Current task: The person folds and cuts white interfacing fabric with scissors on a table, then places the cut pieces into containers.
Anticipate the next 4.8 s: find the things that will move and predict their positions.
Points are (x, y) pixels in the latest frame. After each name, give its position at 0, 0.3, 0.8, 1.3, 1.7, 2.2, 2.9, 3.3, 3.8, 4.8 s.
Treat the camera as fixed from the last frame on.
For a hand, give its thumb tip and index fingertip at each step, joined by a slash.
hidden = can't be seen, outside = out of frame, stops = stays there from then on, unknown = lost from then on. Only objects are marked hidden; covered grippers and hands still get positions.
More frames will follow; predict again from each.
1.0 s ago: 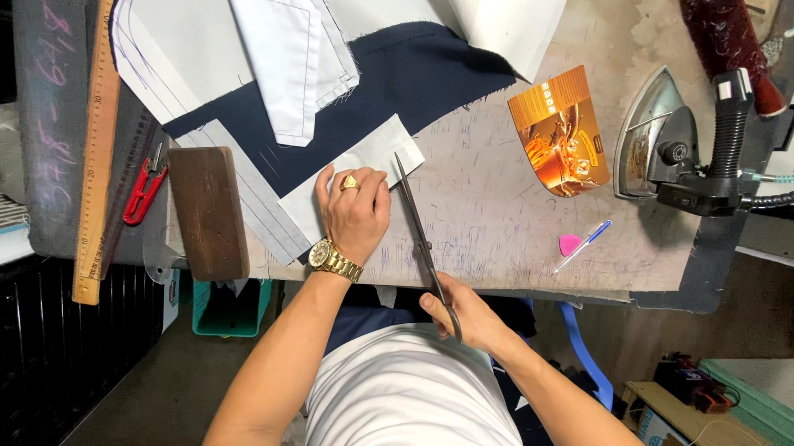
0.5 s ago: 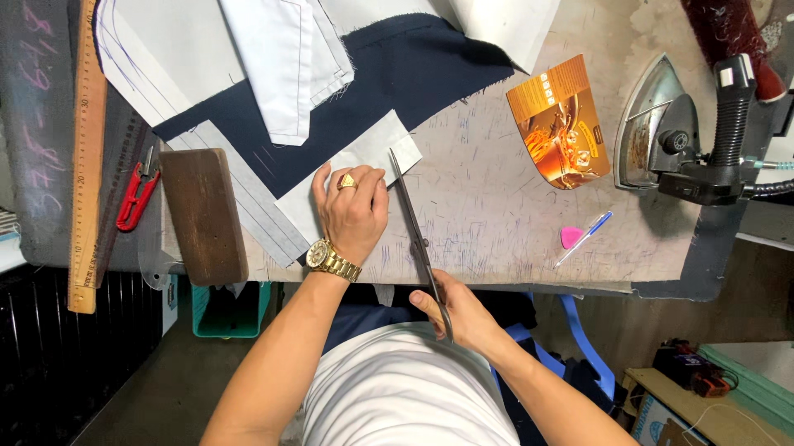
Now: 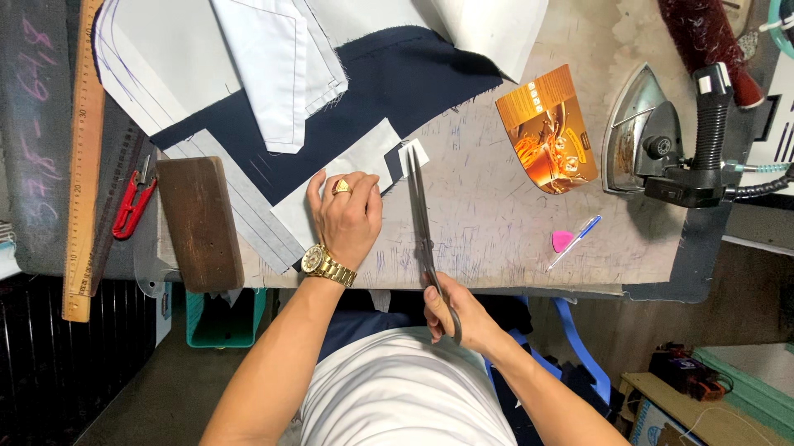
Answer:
large dark tailor's scissors: (427, 245) (440, 222) (433, 218) (430, 215) (468, 243) (547, 257) (645, 235) (640, 239) stops
notched white interfacing strip: (337, 182) (337, 182) (337, 182) (337, 182) (337, 182) (337, 182) (372, 189) (430, 246) (423, 185) (337, 184)
notched white interfacing strip: hidden hidden hidden hidden hidden hidden hidden hidden (461, 224) (522, 128)
small white interfacing scrap: (416, 155) (416, 155) (416, 155) (416, 155) (438, 165) hidden hidden hidden hidden hidden
left hand: (373, 185)/(376, 180) (368, 168)/(368, 145) (369, 167)/(369, 144) (369, 167)/(369, 143) (413, 157)/(413, 128) (471, 319)/(470, 311) (357, 204)/(347, 220) (403, 252)/(414, 254) (411, 209)/(409, 218) (291, 212)/(276, 188)
right hand: (424, 286)/(414, 291) (441, 255)/(433, 261) (433, 257)/(432, 262) (421, 253)/(431, 259) (467, 285)/(457, 279) (517, 293)/(525, 274) (620, 254)/(625, 256) (448, 244)/(448, 237) (472, 176)/(464, 185) (379, 136)/(386, 110)

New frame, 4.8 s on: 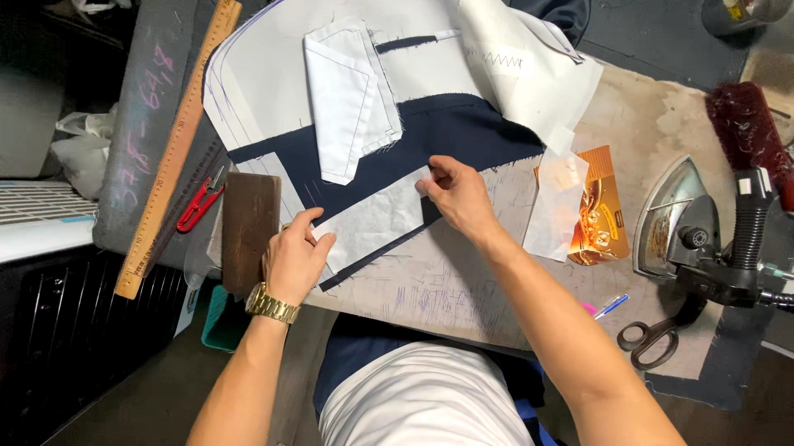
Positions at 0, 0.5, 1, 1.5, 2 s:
right hand: (421, 183)/(432, 161) (426, 183)/(441, 156) (420, 169)/(449, 141) (428, 188)/(443, 158) (430, 186)/(447, 156)

